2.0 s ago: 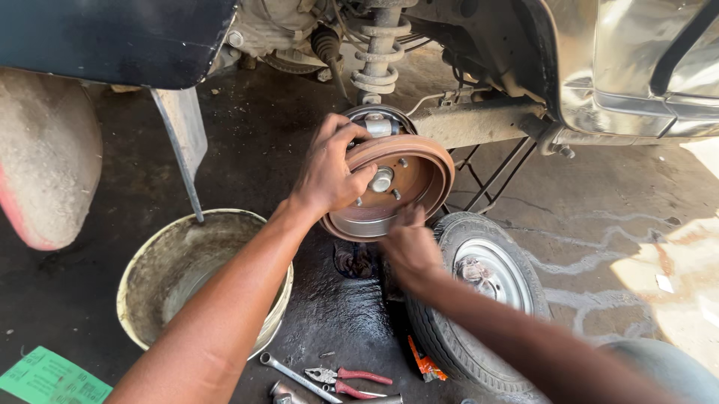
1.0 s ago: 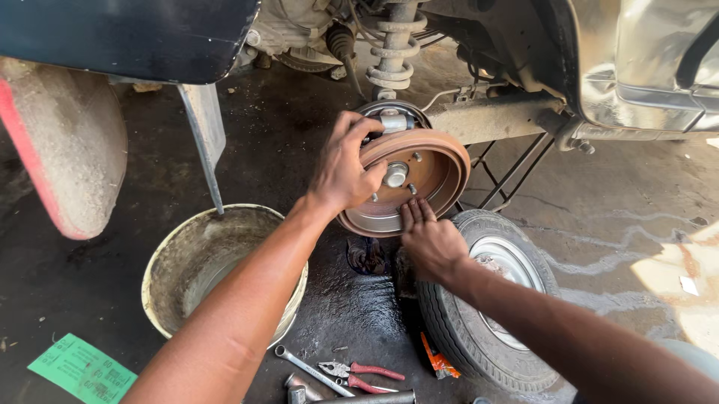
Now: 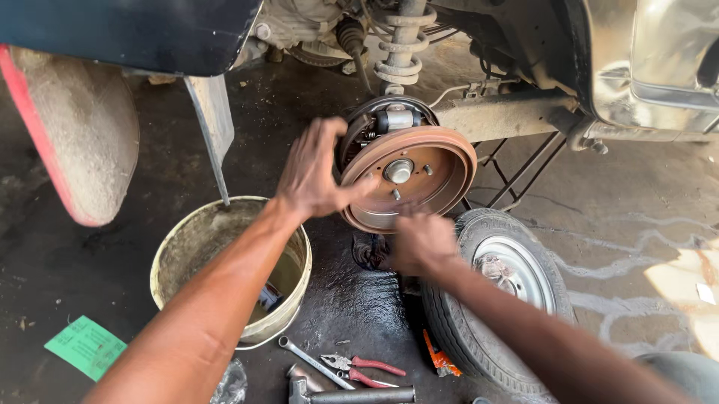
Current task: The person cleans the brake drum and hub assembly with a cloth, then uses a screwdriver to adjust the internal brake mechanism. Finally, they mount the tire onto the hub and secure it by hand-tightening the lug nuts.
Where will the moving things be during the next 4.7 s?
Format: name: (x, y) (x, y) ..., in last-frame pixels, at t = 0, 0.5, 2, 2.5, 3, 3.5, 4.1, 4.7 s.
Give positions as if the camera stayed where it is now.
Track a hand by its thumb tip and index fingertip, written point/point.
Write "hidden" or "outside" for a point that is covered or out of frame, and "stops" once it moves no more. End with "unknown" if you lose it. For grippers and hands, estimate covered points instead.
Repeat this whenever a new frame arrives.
small reddish sandpaper piece: hidden hidden (397, 211) (387, 207) (396, 210) (406, 203) (398, 210) (410, 204)
left hand: (373, 188)/(342, 134) (389, 161)/(371, 128) (374, 163)/(367, 144) (372, 162)/(365, 144) (373, 164)/(365, 144) (393, 212)/(400, 176) (409, 233)/(400, 201) (416, 223)/(422, 213)
right hand: (390, 242)/(388, 205) (358, 247)/(362, 217) (401, 221)/(393, 215) (397, 202)/(390, 203) (402, 193)/(397, 199) (412, 212)/(400, 200) (417, 217)/(413, 216) (416, 206)/(421, 196)

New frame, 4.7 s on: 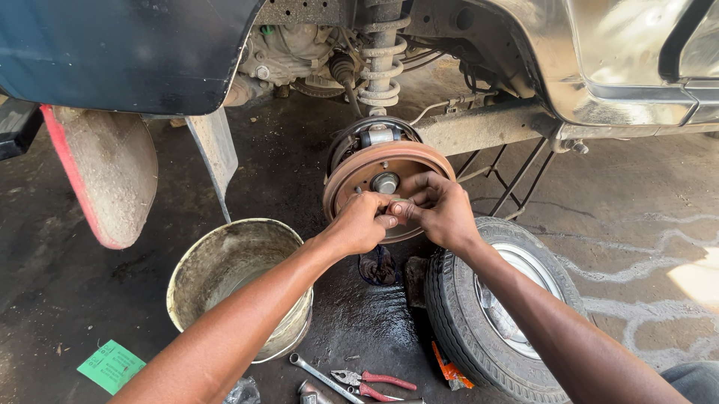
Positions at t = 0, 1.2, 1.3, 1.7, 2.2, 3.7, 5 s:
small reddish sandpaper piece: (392, 205) (393, 226) (389, 226) (366, 225) hidden hidden hidden
left hand: (398, 222)/(405, 214) (361, 136)/(352, 142) (354, 127)/(340, 132) (390, 165)/(369, 127) (372, 161)/(367, 135) (362, 168)/(363, 143) (354, 181)/(328, 153)
right hand: (397, 207)/(403, 198) (412, 233)/(396, 224) (407, 238)/(388, 223) (375, 231)/(367, 227) (379, 230)/(365, 224) (385, 245)/(387, 219) (392, 244)/(392, 219)

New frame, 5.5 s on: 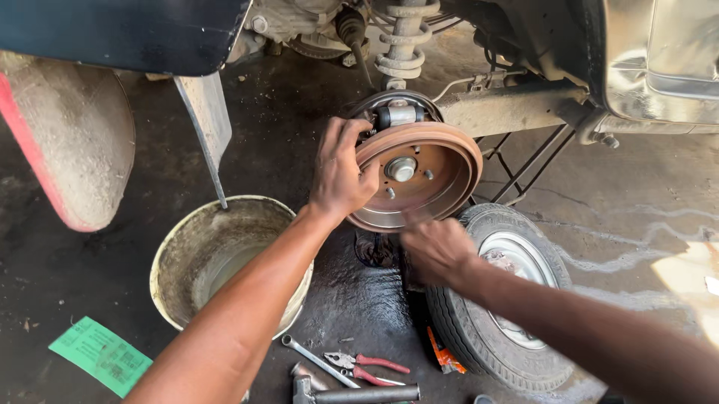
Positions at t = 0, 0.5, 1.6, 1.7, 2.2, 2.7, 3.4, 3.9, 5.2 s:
left hand: (374, 156)/(368, 128) (371, 159)/(367, 137) (368, 172)/(363, 154) (367, 175)/(360, 161) (386, 161)/(358, 138) (365, 173)/(356, 148) (364, 168)/(356, 147) (362, 173)/(352, 149) (361, 181)/(352, 160)
right hand: (412, 252)/(414, 234) (403, 245)/(402, 231) (386, 259)/(390, 230) (407, 260)/(409, 232) (385, 257)/(383, 219) (391, 256)/(384, 222) (389, 245)/(383, 213) (388, 246)/(383, 221) (392, 230)/(386, 222)

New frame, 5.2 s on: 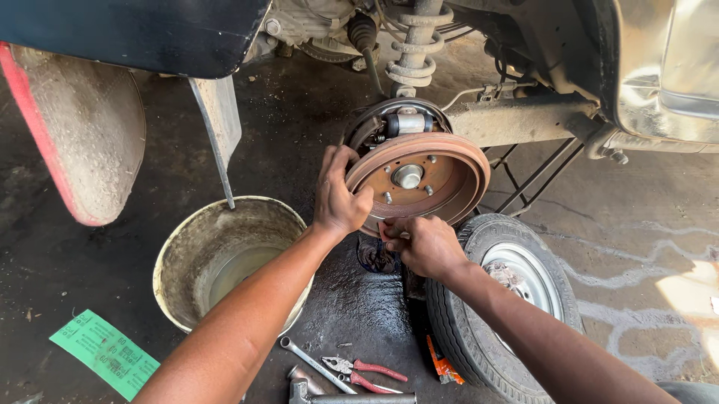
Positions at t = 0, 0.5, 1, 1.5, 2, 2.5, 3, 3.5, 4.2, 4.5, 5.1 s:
small reddish sandpaper piece: (383, 230) (386, 219) (395, 226) (401, 225) (402, 228) (402, 230) (402, 226) (401, 227) (396, 231) (409, 229) (374, 228)
right hand: (392, 240)/(387, 231) (400, 233)/(383, 221) (401, 241)/(383, 220) (402, 248)/(390, 226) (403, 247)/(390, 231) (405, 247)/(399, 232) (406, 245)/(396, 227) (404, 248)/(394, 227) (409, 248)/(394, 224) (418, 244)/(397, 223) (396, 245)/(379, 224)

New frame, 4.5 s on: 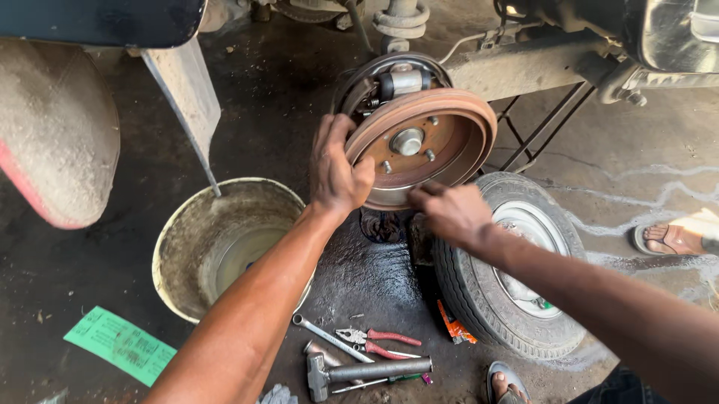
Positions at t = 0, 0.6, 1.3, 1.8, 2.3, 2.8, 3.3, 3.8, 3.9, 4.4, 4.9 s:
rusty brake drum: (418, 149) (418, 153) (422, 148) (415, 152) (416, 153) (424, 149) (416, 150) (402, 156) (397, 156) (419, 147) (413, 147)
small reddish sandpaper piece: (413, 198) (376, 200) (389, 200) (373, 202) (375, 201) (403, 200) (404, 199) hidden hidden hidden hidden
left hand: (369, 157)/(354, 136) (369, 158)/(355, 135) (365, 157)/(352, 139) (364, 159)/(351, 140) (366, 160)/(355, 141) (364, 157)/(353, 141) (367, 161)/(352, 142) (373, 193)/(374, 192) (381, 196)/(385, 205) (381, 145)/(347, 116) (394, 135)/(373, 107)
right hand: (423, 213)/(400, 193) (401, 216)/(381, 195) (411, 215)/(390, 194) (409, 222)/(389, 199) (395, 222)/(383, 197) (409, 223)/(390, 194) (409, 228)/(392, 201) (460, 263)/(435, 251) (455, 263)/(437, 254) (442, 212)/(417, 188) (415, 233)/(390, 179)

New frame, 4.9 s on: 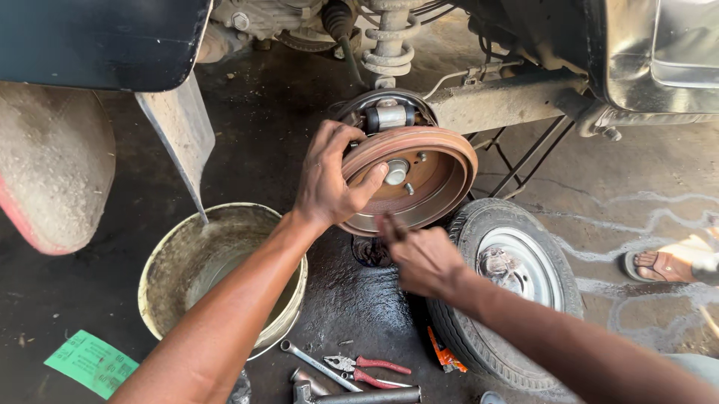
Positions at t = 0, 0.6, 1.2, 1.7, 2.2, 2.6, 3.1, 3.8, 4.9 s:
left hand: (384, 169)/(364, 142) (378, 165)/(359, 143) (368, 167)/(361, 143) (363, 168)/(358, 144) (362, 171)/(357, 147) (359, 172)/(353, 148) stops
right hand: (407, 262)/(382, 207) (402, 256)/(387, 205) (399, 243)/(393, 204) (397, 258)/(388, 215) (402, 255)/(403, 234) (384, 261)/(389, 229) (385, 251)/(390, 234) (385, 258)/(391, 250) (382, 261)/(394, 230)

